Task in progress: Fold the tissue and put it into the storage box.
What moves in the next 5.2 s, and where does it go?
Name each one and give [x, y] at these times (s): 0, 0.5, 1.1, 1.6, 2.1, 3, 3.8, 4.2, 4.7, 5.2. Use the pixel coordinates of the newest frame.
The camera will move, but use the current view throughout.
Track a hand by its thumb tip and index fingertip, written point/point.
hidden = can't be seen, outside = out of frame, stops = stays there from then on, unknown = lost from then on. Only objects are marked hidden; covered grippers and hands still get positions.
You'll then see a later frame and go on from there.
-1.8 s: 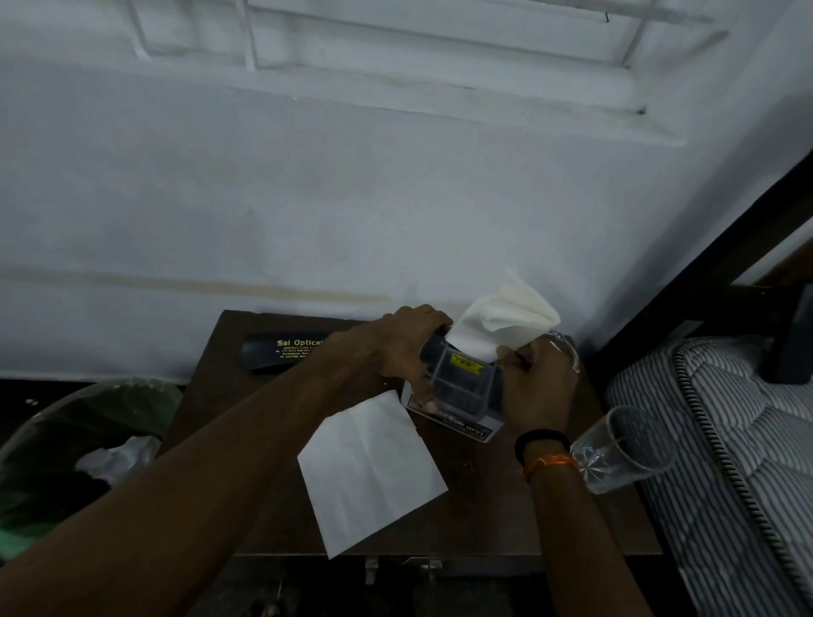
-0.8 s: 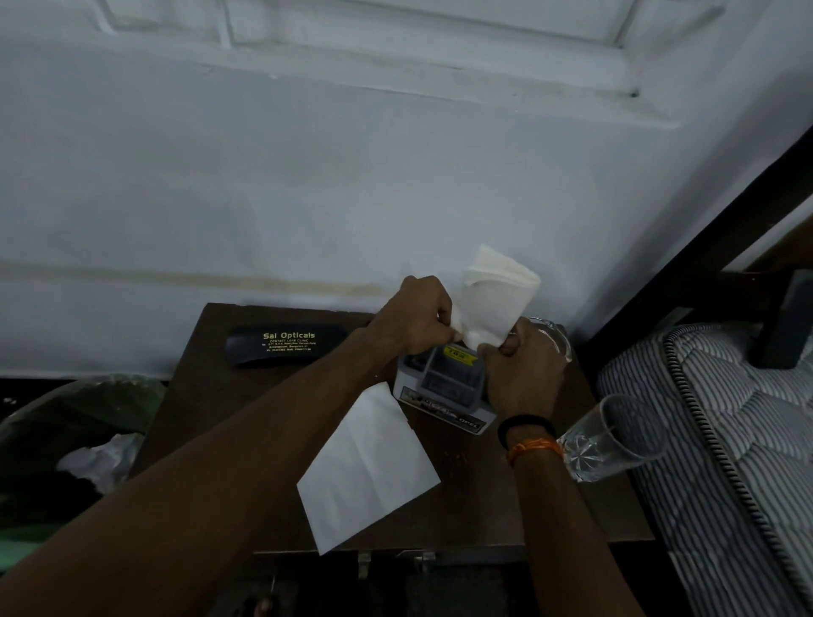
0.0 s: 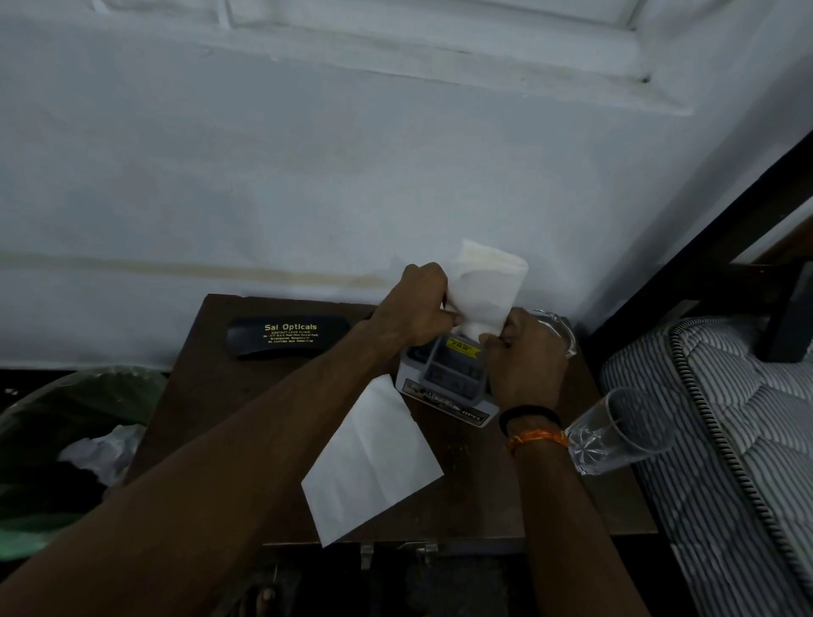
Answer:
white tissue: [485, 289] [490, 290] [489, 304] [482, 310] [478, 311] [462, 279] stops
white tissue: [370, 459] [370, 459] [370, 459] [370, 459] [370, 459] [370, 459] [370, 459] [356, 459] [350, 441] [346, 405]
grey plastic storage box: [450, 374] [450, 374] [450, 374] [450, 374] [450, 374] [456, 366] [458, 332] stops
left hand: [458, 320]/[445, 291] [463, 322]/[461, 294] [464, 310]/[446, 303] [458, 317]/[455, 301] [448, 327]/[449, 306] [432, 381]/[445, 308] [442, 356]/[444, 290] [393, 327]/[394, 279] [321, 411]/[295, 383] [337, 391]/[338, 364]
right hand: [487, 334]/[497, 319] [501, 311]/[511, 302] [509, 305]/[520, 291] [490, 326]/[504, 307] [490, 331]/[499, 317] [506, 329]/[525, 297] [501, 334]/[494, 333] [367, 445]/[412, 390] [363, 419]/[382, 408] [361, 391]/[365, 360]

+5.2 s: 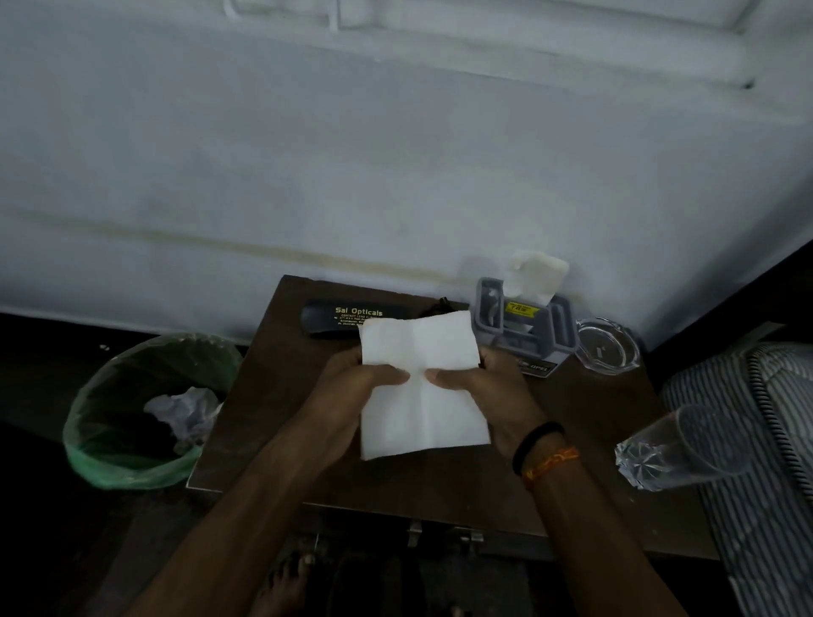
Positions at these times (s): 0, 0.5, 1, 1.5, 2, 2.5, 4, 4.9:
white tissue: [422, 385] [395, 388] [398, 384] [427, 364] [443, 360] [533, 291] [534, 290] [543, 296]
left hand: [406, 374]/[407, 349] [375, 314]/[423, 344] [395, 346]/[412, 349] [411, 361]/[413, 362] [420, 351]/[424, 358] [512, 293]/[486, 305] [517, 312]/[507, 303] [510, 305]/[509, 301]
right hand: [426, 377]/[431, 348] [395, 354]/[386, 352] [395, 379]/[424, 343] [430, 368]/[435, 364] [455, 374]/[457, 368] [549, 303]/[558, 307] [550, 315]/[558, 307] [559, 309]/[566, 292]

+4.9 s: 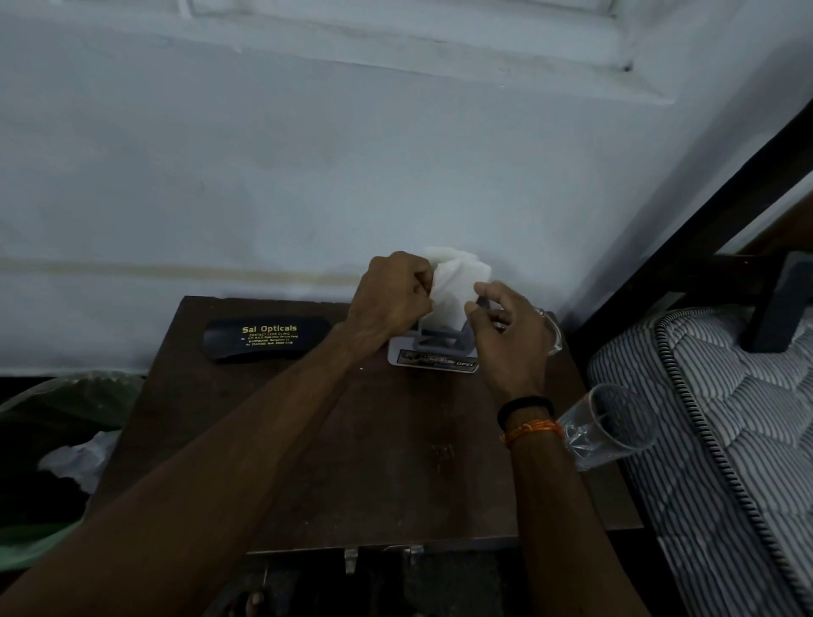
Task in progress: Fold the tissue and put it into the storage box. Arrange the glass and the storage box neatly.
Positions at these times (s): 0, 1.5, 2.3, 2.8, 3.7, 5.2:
clear drinking glass: [606, 426] [606, 426] [600, 383] [558, 298] [546, 308] [549, 307]
left hand: [426, 305]/[424, 301] [500, 458]/[500, 405] [486, 455]/[486, 410] [485, 451]/[486, 404] [486, 451]/[486, 406] [355, 354]/[348, 313]
right hand: [472, 305]/[478, 286] [560, 396]/[622, 361] [569, 373]/[631, 352] [535, 286]/[586, 267] [533, 333]/[590, 288] [475, 318]/[471, 318]

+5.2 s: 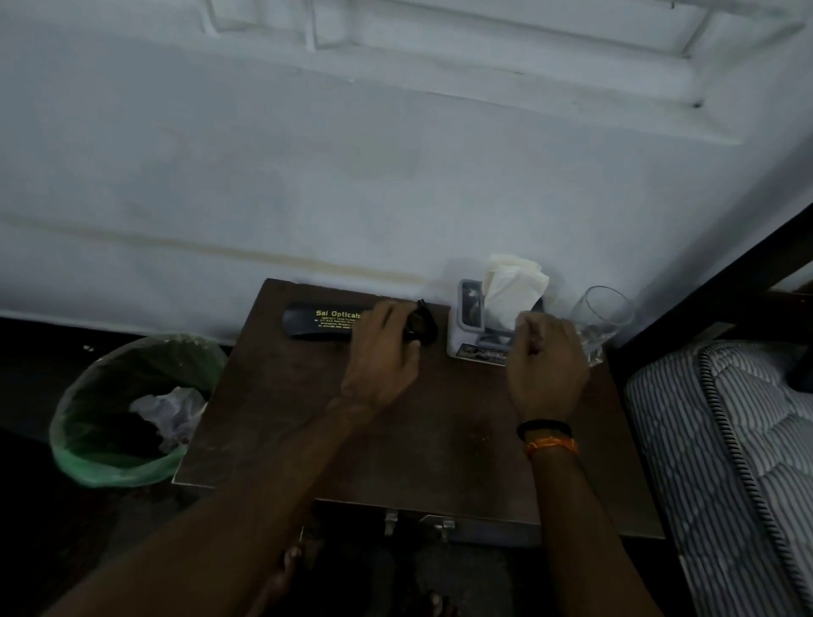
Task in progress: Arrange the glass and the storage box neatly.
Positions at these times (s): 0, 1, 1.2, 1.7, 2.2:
black spectacle case: [335, 321] [333, 312] [333, 308] stops
left hand: [414, 344]/[412, 308] [334, 325]/[336, 290] [332, 320]/[335, 287] [329, 318]/[332, 287] [326, 319]/[331, 287]
right hand: [525, 325]/[522, 324] [410, 349]/[408, 334] [402, 348]/[402, 333] [392, 349]/[395, 327] [395, 352]/[398, 326]

